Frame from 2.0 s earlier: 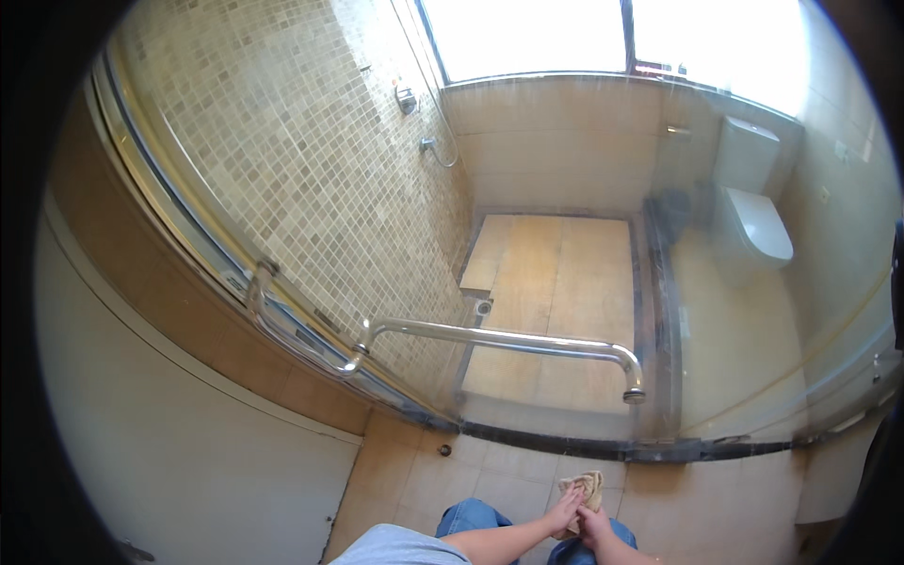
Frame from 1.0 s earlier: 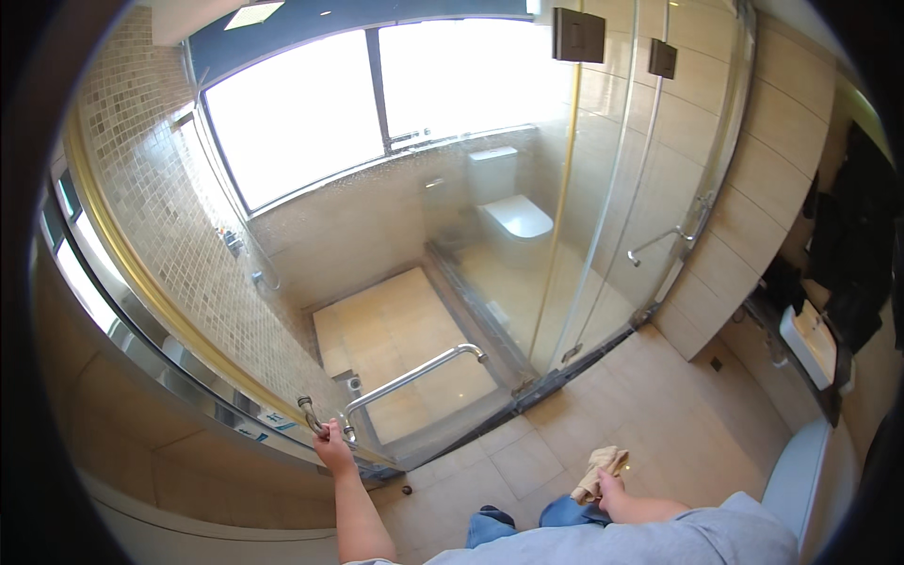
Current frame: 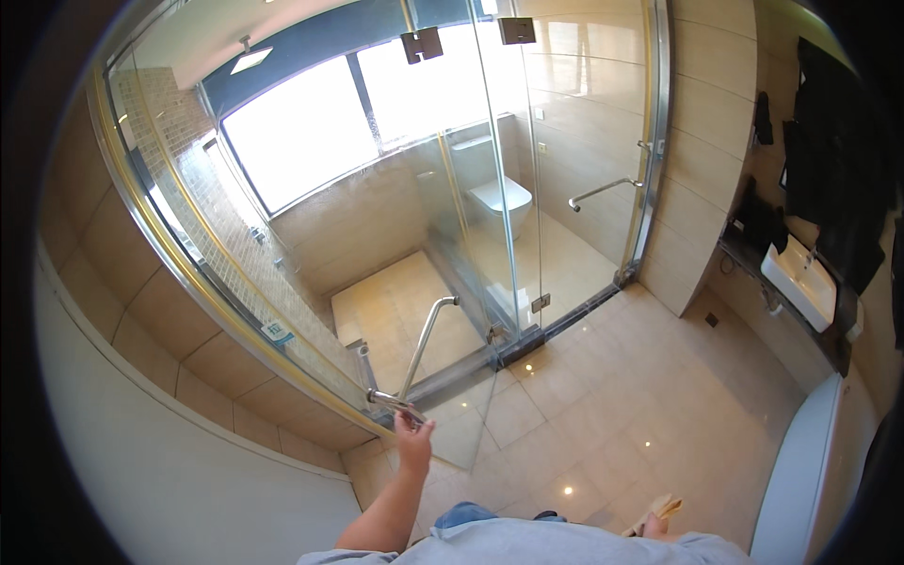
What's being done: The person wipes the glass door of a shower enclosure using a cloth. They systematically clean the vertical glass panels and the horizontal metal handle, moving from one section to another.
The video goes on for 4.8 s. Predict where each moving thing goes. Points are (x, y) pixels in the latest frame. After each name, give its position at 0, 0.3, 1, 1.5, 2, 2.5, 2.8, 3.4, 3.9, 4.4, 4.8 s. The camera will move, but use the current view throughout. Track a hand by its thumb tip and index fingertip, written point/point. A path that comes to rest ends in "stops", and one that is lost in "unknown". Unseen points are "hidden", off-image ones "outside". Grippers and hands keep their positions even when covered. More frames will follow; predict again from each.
beige cleaning cloth: (660, 510) (625, 501) (557, 471) (496, 438) (548, 375) (576, 370) (574, 379) (523, 335) (492, 315) (502, 228) (489, 150)
glass shower door with metal handle: (381, 290) (413, 290) (521, 279) (526, 286) (554, 254) (577, 251) (568, 240) (534, 208) stops
left hand: (432, 419)/(412, 404) (519, 446)/(486, 419) (552, 434)/(538, 376) (556, 441)/(580, 390) (582, 396)/(605, 355) (546, 289)/(524, 249) (549, 298)/(529, 256) (511, 335)/(534, 297) (490, 315)/(498, 312) (440, 204)/(477, 189) (470, 165)/(462, 141)
right hand: (649, 514)/(655, 510) (618, 501)/(622, 498) (548, 495)/(557, 486) (523, 466)/(537, 450) (555, 406)/(565, 391) (586, 391)/(591, 379) (585, 399)/(591, 386) (525, 348)/(532, 343) (491, 335)/(512, 309) (477, 242)/(503, 221) (476, 165)/(493, 143)

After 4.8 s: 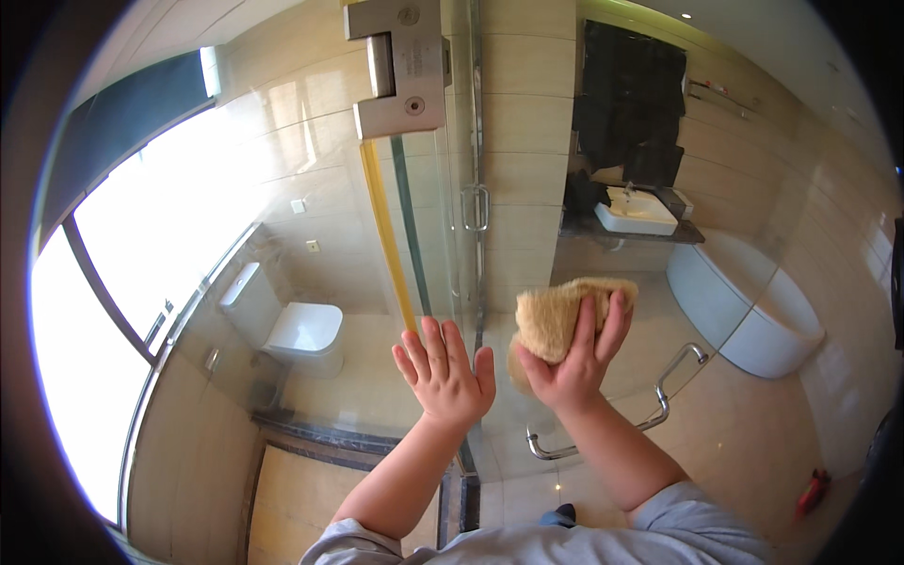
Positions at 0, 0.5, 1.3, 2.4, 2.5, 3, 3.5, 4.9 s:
beige cleaning cloth: (562, 314) (534, 298) (508, 320) (473, 376) (475, 371) (464, 341) (465, 302) (562, 361)
glass shower door with metal handle: (572, 346) (565, 345) (577, 346) (572, 341) (568, 340) (566, 341) (576, 337) (596, 327)
left hand: (482, 351)/(441, 320) (473, 358)/(434, 327) (467, 383)/(440, 339) (521, 379)/(469, 367) (524, 378)/(473, 359) (518, 339)/(474, 315) (474, 298)/(436, 262) (571, 356)/(551, 341)
right hand: (522, 347)/(583, 299) (510, 332)/(526, 290) (489, 352)/(498, 310) (599, 339)/(627, 300) (599, 337)/(624, 298) (603, 337)/(630, 298) (598, 339)/(621, 302) (646, 326)/(667, 288)

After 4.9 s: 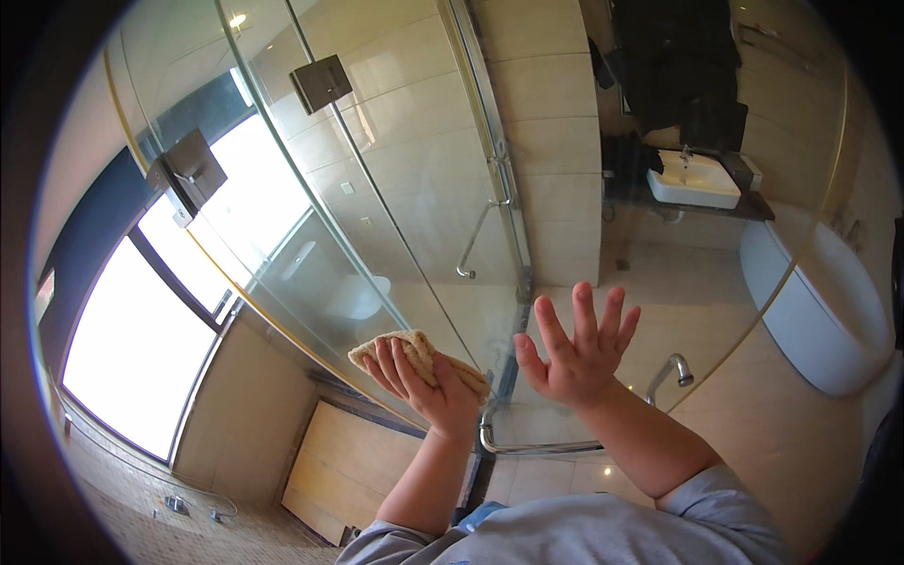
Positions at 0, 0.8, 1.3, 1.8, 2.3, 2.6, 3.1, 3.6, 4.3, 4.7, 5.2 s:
beige cleaning cloth: (418, 360) (432, 333) (470, 363) (526, 288) (519, 345) (536, 291) (557, 356) (565, 352) (608, 313) (610, 379) (687, 327)
glass shower door with metal handle: (523, 325) (527, 320) (549, 332) (549, 336) (551, 326) (551, 325) (540, 324) (540, 324) (536, 317) (543, 317) (577, 290)
left hand: (440, 356)/(400, 339) (487, 326)/(449, 294) (530, 360)/(481, 342) (599, 295)/(574, 247) (572, 344)/(562, 313) (616, 293)/(594, 244) (617, 397)/(591, 333) (488, 380)/(475, 347) (506, 362)/(475, 333) (506, 358)/(467, 330) (570, 358)/(527, 337)
right hand: (529, 339)/(542, 296) (532, 341)/(534, 300) (635, 346)/(666, 308) (631, 342)/(659, 308) (619, 341)/(644, 308) (625, 346)/(650, 314) (620, 382)/(638, 344) (512, 371)/(554, 338) (580, 322)/(610, 288) (588, 390)/(590, 373) (655, 348)/(677, 319)

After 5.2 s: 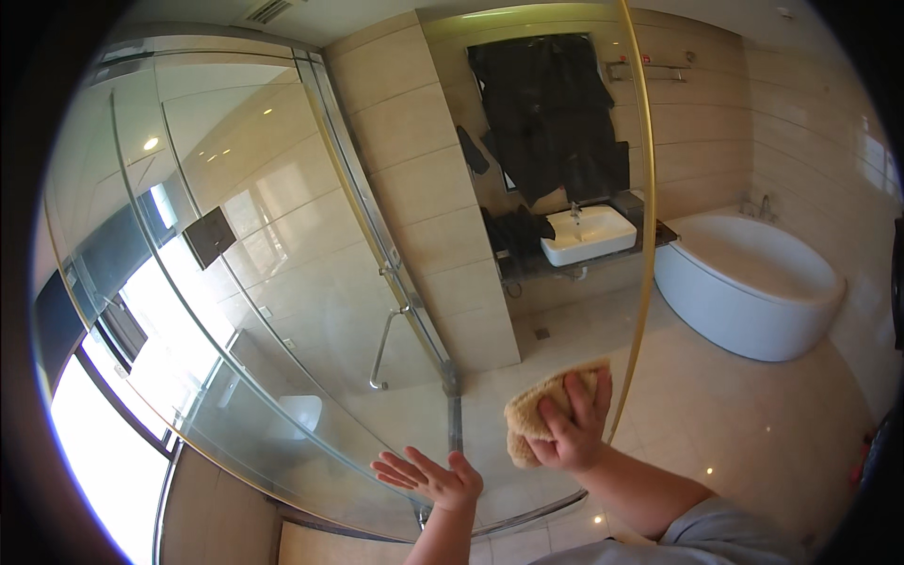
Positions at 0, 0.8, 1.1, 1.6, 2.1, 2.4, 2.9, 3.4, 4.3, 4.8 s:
beige cleaning cloth: (551, 404) (572, 418) (566, 438) (551, 443) (468, 445) (495, 471) (433, 452) (457, 477) (431, 484) (405, 481)
glass shower door with metal handle: (459, 388) (479, 410) (481, 428) (450, 453) (426, 459) (414, 462) (410, 460) (407, 455) (425, 464) (436, 460)
left hand: (452, 454)/(403, 446) (443, 461)/(396, 451) (461, 462)/(419, 453) (423, 480)/(379, 469) unknown
right hand: (526, 429)/(534, 402) (550, 437)/(560, 411) (547, 455)/(557, 431) (538, 449)/(564, 429) (455, 453)/(460, 430) (480, 475)/(486, 464) (432, 453)/(428, 435) (454, 483)/(437, 472) (450, 529)/(419, 500) (477, 496)/(457, 478)

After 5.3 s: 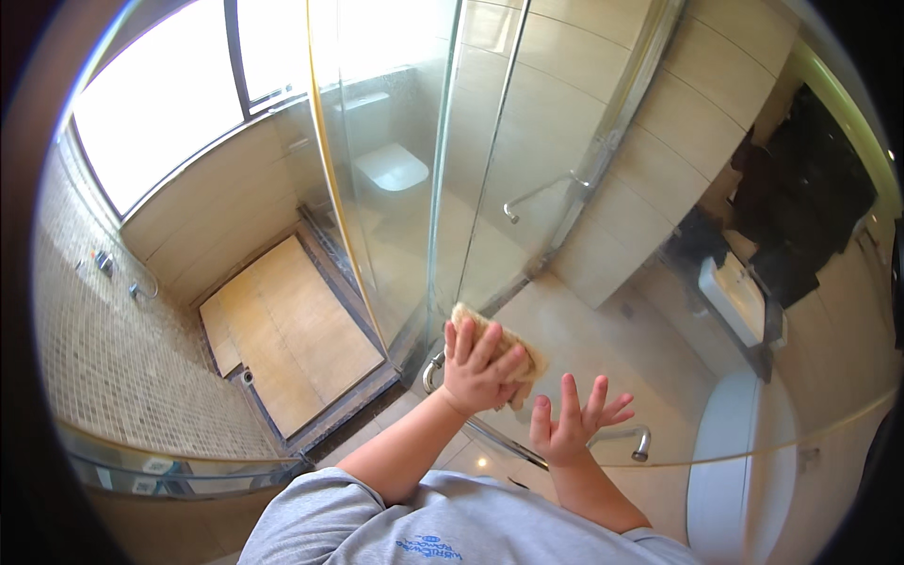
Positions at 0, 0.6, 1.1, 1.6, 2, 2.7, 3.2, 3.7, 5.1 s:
beige cleaning cloth: (500, 353) (434, 322) (395, 239) (396, 294) (392, 289) (395, 301) (450, 358) (546, 426) (527, 431)
glass shower door with metal handle: (530, 339) (488, 305) (486, 297) (493, 309) (494, 309) (504, 321) (539, 344) (554, 347) (531, 336)
left hand: (519, 372)/(525, 344) (461, 343)/(449, 312) (425, 266)/(403, 219) (418, 315)/(391, 274) (432, 320)/(385, 274) (422, 316)/(382, 276) (455, 349)/(415, 330) (553, 418)/(511, 402) (450, 422)/(464, 385)
right hand: (544, 400)/(565, 375) (481, 331)/(527, 304) (467, 326)/(524, 306) (445, 332)/(476, 317) (447, 336)/(478, 321) (449, 336)/(474, 320) (481, 410)/(504, 390) (553, 449)/(587, 445) (518, 432)/(547, 431)

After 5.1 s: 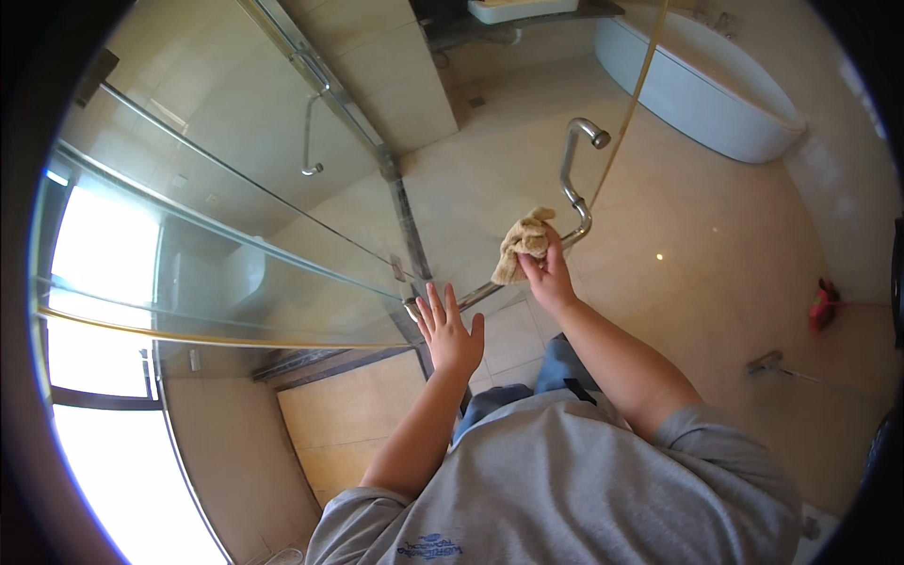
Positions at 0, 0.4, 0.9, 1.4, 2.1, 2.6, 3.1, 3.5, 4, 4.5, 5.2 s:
beige cleaning cloth: (523, 244) (547, 303) (584, 330) (574, 299) (551, 236) (535, 245) (538, 247) (541, 252) (539, 245) (541, 248) (550, 242)
glass shower door with metal handle: (431, 198) (451, 209) (451, 209) (451, 209) (466, 215) hidden hidden hidden (470, 217) stops
left hand: (479, 316)/(446, 286) (547, 343)/(531, 313) (581, 341)/(575, 329) (557, 308)/(549, 292) (497, 266)/(483, 264) unknown
right hand: (519, 254)/(533, 225) (559, 302)/(551, 290) (588, 356)/(595, 315) (586, 280)/(572, 274) (531, 245)/(545, 229) (519, 253)/(527, 235) (521, 259)/(534, 239) (518, 265)/(538, 248) (522, 245)/(538, 228) (531, 244)/(541, 228) (536, 243)/(552, 231)

